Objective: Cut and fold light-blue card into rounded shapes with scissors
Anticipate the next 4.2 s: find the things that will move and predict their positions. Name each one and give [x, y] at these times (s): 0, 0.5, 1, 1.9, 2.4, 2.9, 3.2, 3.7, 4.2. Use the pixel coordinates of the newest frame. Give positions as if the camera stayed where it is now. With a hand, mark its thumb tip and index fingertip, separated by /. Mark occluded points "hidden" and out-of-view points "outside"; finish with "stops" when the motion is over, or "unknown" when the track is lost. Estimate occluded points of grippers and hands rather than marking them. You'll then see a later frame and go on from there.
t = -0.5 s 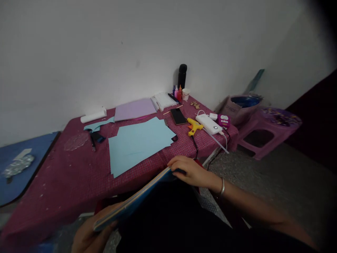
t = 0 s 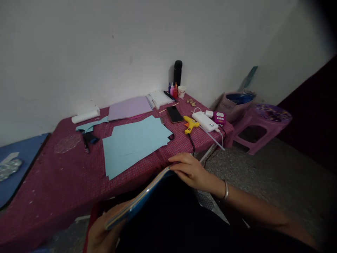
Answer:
plastic-wrapped pack of coloured card: [142, 197] [148, 200] [152, 191] [156, 188] [156, 187] [157, 188] [157, 185] [144, 195] [147, 183]
right hand: [178, 172]/[170, 171] [170, 185]/[167, 186] [169, 188]/[166, 192] [171, 183]/[165, 185] [175, 188]/[167, 194] [172, 187]/[165, 190] [166, 184]/[162, 182] [164, 186]/[157, 181] [160, 248]/outside

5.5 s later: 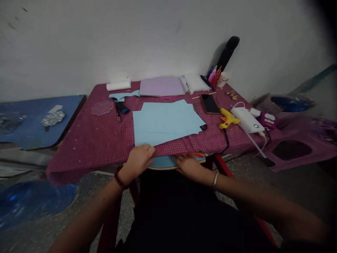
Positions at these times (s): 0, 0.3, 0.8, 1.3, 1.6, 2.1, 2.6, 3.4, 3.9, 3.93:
plastic-wrapped pack of coloured card: [164, 162] [165, 161] [172, 190] [174, 189] [177, 193] [177, 191] [177, 191] [171, 181] [184, 188] [183, 188]
single light-blue card sheet: hidden hidden hidden hidden [175, 207] [167, 208] [167, 207] [171, 211] [199, 120] [195, 119]
left hand: [150, 157]/[150, 156] [153, 161]/[151, 156] [150, 194]/[155, 180] [153, 194]/[158, 183] [156, 198]/[160, 181] [155, 196]/[160, 180] [154, 195]/[159, 180] [154, 191]/[159, 178] [154, 187]/[160, 179] [154, 187]/[160, 179]
right hand: [177, 167]/[173, 158] [179, 163]/[173, 160] [206, 190]/[199, 195] [195, 194]/[189, 197] [195, 205]/[179, 194] [192, 204]/[181, 199] [191, 202]/[181, 200] [207, 192]/[204, 197] [180, 86]/[179, 88] [180, 86]/[179, 88]

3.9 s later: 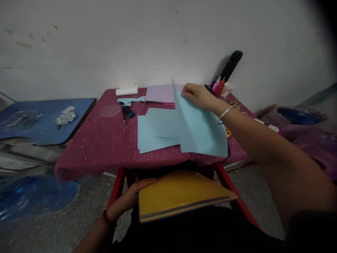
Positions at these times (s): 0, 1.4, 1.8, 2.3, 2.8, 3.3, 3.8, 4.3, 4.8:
plastic-wrapped pack of coloured card: [182, 195] [174, 110] [173, 80] stops
stack of light-blue card sheets: [162, 129] [162, 129] [162, 129] [162, 129] [176, 114] [184, 74] [173, 86] [167, 88] [170, 86]
single light-blue card sheet: [197, 126] [167, 157] [167, 157] [167, 157] [166, 151] hidden hidden hidden hidden
left hand: [154, 191]/[160, 183] [143, 95]/[148, 89] unknown
right hand: [183, 96]/[183, 97] [204, 102]/[198, 100] [192, 103]/[189, 101] [189, 142]/[183, 135] [189, 141]/[182, 134] [205, 105]/[214, 91] [199, 102]/[198, 100] [193, 105]/[192, 102] [193, 98]/[193, 98]

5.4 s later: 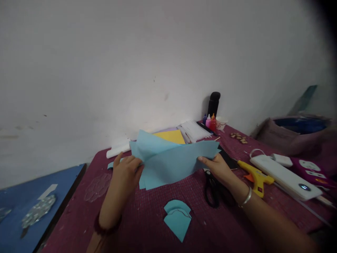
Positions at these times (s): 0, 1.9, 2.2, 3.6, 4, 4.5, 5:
stack of light-blue card sheets: [174, 162] [176, 164] [176, 170] [153, 171] [158, 160] [157, 158] [161, 174]
left hand: [143, 165]/[144, 164] [143, 166]/[141, 155] [153, 162]/[153, 156] [139, 174]/[137, 167] [138, 170]/[135, 167] [136, 173]/[136, 175] [139, 172]/[136, 165]
right hand: [198, 157]/[196, 155] [199, 158]/[198, 156] [198, 164]/[196, 159] [184, 159]/[183, 146] [187, 158]/[186, 154] [188, 159]/[188, 158] [186, 167]/[186, 165]

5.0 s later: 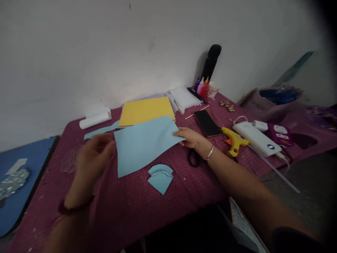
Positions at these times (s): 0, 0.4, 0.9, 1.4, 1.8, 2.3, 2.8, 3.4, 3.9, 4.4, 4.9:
left hand: [119, 142]/[115, 135] [163, 149]/[161, 154] [160, 151]/[156, 156] [161, 157]/[160, 155] [162, 155]/[160, 155] [161, 155]/[160, 155] [167, 145]/[169, 140] [165, 143]/[168, 139] [173, 154]/[170, 145] [173, 149]/[170, 143] [176, 146]/[171, 152]
right hand: [173, 135]/[173, 133] [178, 126]/[174, 137] [166, 148]/[166, 148] [166, 155]/[167, 151] [166, 155]/[170, 150] [167, 151]/[172, 145] [165, 151]/[169, 144] [166, 150]/[170, 144] [172, 144]/[171, 134] [172, 152]/[171, 135] [171, 156]/[168, 136]

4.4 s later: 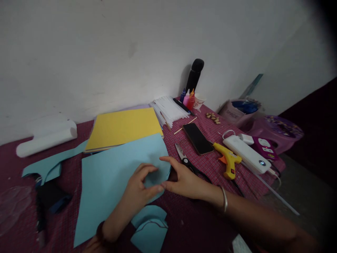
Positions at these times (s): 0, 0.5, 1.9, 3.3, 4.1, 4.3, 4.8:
left hand: [164, 183]/[158, 172] [168, 179]/[161, 186] [152, 170]/[155, 173] [155, 191]/[165, 189] [153, 187]/[163, 183] [165, 195]/[163, 193] [158, 184]/[155, 191]
right hand: [162, 186]/[160, 159] [161, 193]/[156, 162] outside [177, 184]/[180, 188] [176, 184]/[179, 187] stops

